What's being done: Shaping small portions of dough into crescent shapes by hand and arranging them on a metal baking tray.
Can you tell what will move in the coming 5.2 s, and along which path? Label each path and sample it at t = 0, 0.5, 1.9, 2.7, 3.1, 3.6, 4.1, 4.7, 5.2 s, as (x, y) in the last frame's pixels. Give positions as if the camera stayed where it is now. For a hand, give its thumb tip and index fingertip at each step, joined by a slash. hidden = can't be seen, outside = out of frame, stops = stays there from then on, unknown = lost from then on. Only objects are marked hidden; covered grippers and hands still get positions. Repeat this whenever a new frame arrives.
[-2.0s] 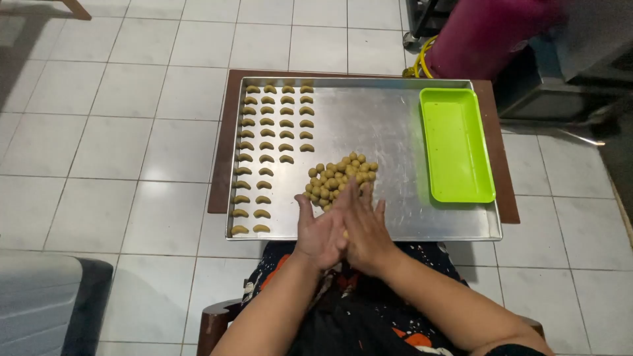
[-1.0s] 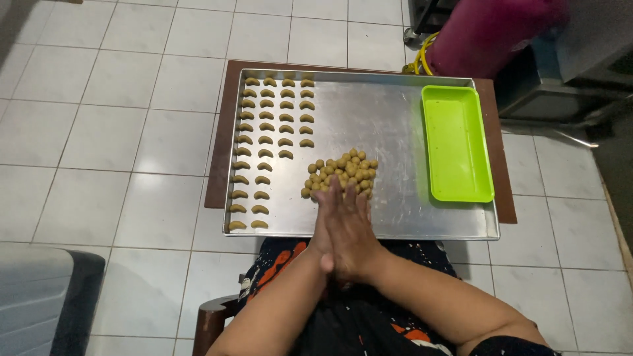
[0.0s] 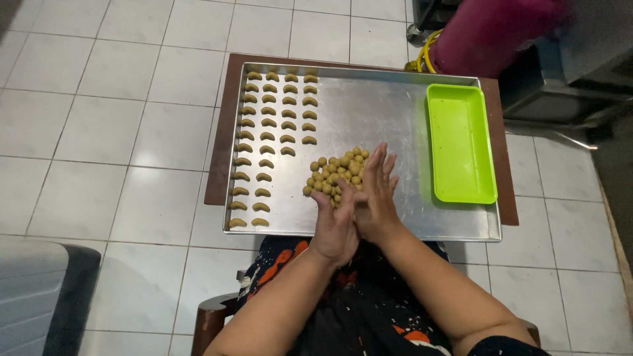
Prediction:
small yellow dough piece: hidden hidden (330, 210) (295, 164) (283, 164) (285, 164) stops
left hand: (309, 191)/(372, 174) (323, 232)/(355, 163) (307, 172)/(333, 166) (227, 159)/(242, 149) (239, 156)/(245, 150) (245, 155)/(251, 150) (261, 156)/(267, 151) (275, 160)/(281, 154) (298, 173)/(353, 171)
right hand: (342, 203)/(379, 151) (350, 200)/(372, 148) (328, 217)/(326, 204) (302, 168)/(304, 161) (289, 168)/(292, 164) (292, 172)/(294, 166) (322, 164)/(327, 154) (336, 146)/(340, 147) (325, 238)/(325, 167)

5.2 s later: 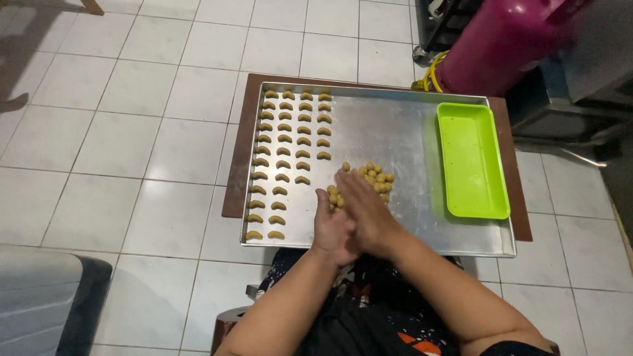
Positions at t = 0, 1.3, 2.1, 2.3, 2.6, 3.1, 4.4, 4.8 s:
left hand: (314, 187)/(367, 185) (326, 206)/(380, 191) (326, 204)/(383, 190) (337, 191)/(399, 192) (330, 197)/(393, 201) (341, 193)/(408, 201) (326, 191)/(371, 176) (354, 245)/(374, 176)
right hand: (340, 251)/(339, 181) (356, 274)/(372, 202) (357, 271)/(374, 202) (358, 253)/(377, 183) (373, 228)/(397, 174) (362, 231)/(384, 170) (367, 211)/(384, 163) unknown

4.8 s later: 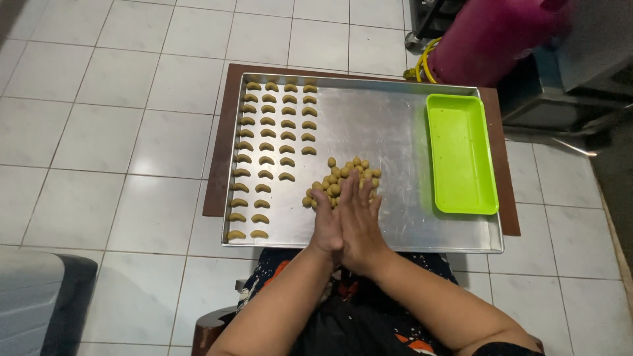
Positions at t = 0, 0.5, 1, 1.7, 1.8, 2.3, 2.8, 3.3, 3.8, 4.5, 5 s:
small yellow dough piece: hidden hidden (337, 217) (300, 217) (293, 212) (285, 189) stops
left hand: (333, 249)/(356, 174) (310, 181)/(367, 170) (292, 191)/(338, 181) (267, 192)/(287, 178) (262, 189)/(283, 176) (233, 169)/(241, 162) (241, 171)/(246, 164) (244, 170)/(249, 163) (243, 170)/(248, 163) (280, 176)/(294, 172) (310, 181)/(365, 180)

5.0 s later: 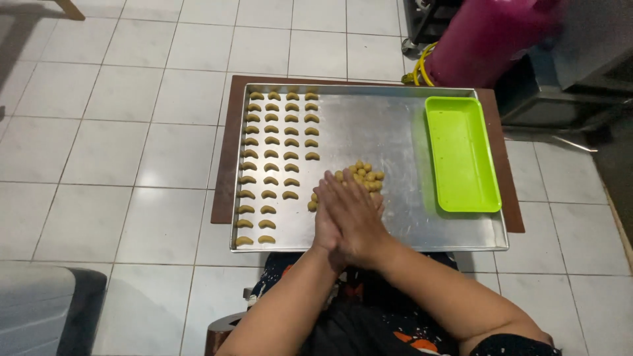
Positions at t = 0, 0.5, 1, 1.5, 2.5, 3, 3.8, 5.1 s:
left hand: (312, 186)/(365, 183) (331, 195)/(378, 188) (332, 195)/(393, 194) (333, 179)/(398, 183) (324, 186)/(382, 183) (316, 179)/(391, 177) (310, 178)/(385, 171) (322, 184)/(380, 199)
right hand: (324, 247)/(319, 186) (351, 273)/(363, 202) (367, 216)/(393, 169) (352, 233)/(377, 170) (342, 270)/(356, 195) (356, 221)/(378, 172) (353, 213)/(371, 166) (366, 210)/(387, 158)

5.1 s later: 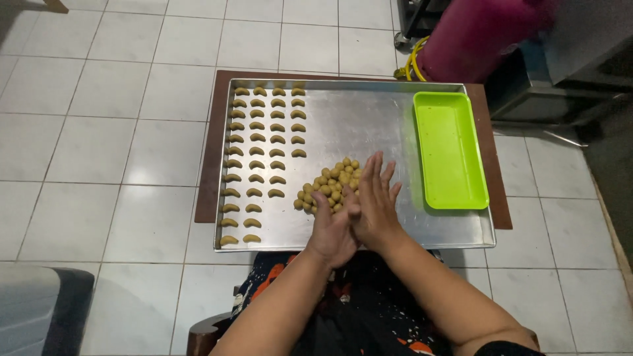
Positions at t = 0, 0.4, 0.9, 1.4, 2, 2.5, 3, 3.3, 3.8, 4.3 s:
small yellow dough piece: hidden hidden hidden hidden (344, 220) (309, 219) (287, 209) (276, 212) (279, 213) hidden
left hand: (302, 187)/(361, 203) (306, 194)/(370, 191) (307, 186)/(367, 171) (306, 182)/(367, 170) (298, 192)/(352, 186) (285, 193)/(305, 179) (206, 182)/(229, 170) (208, 180)/(230, 169) (221, 181)/(243, 174) (246, 179)/(270, 171)
right hand: (349, 213)/(371, 159) (351, 205)/(375, 155) (342, 233)/(364, 172) (335, 250)/(352, 184) (348, 232)/(352, 207) (307, 225)/(305, 214) (289, 212)/(291, 203) (277, 216)/(279, 210) (283, 219)/(287, 213) (329, 209)/(323, 198)

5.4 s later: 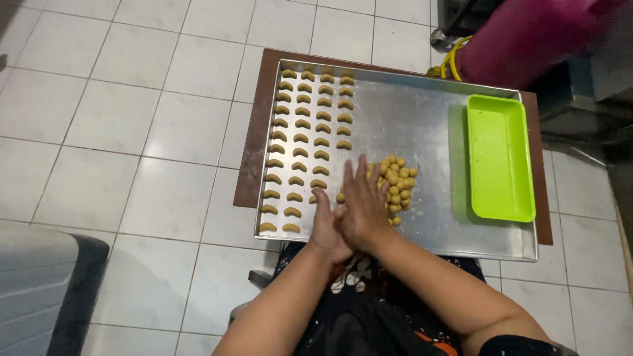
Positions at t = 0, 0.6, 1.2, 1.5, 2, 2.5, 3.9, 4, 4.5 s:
left hand: (308, 183)/(373, 184) (314, 189)/(367, 190) (311, 187)/(372, 178) (304, 188)/(370, 177) (304, 190)/(374, 182) (322, 192)/(386, 188) (313, 196)/(368, 181) (314, 222)/(364, 182) (310, 180)/(372, 166)
right hand: (331, 203)/(347, 162) (312, 284)/(324, 207) (349, 215)/(375, 161) (330, 254)/(353, 188) (347, 212)/(375, 167) (355, 204)/(381, 161) (349, 199)/(378, 163) (346, 203)/(373, 164) (346, 217)/(365, 167)

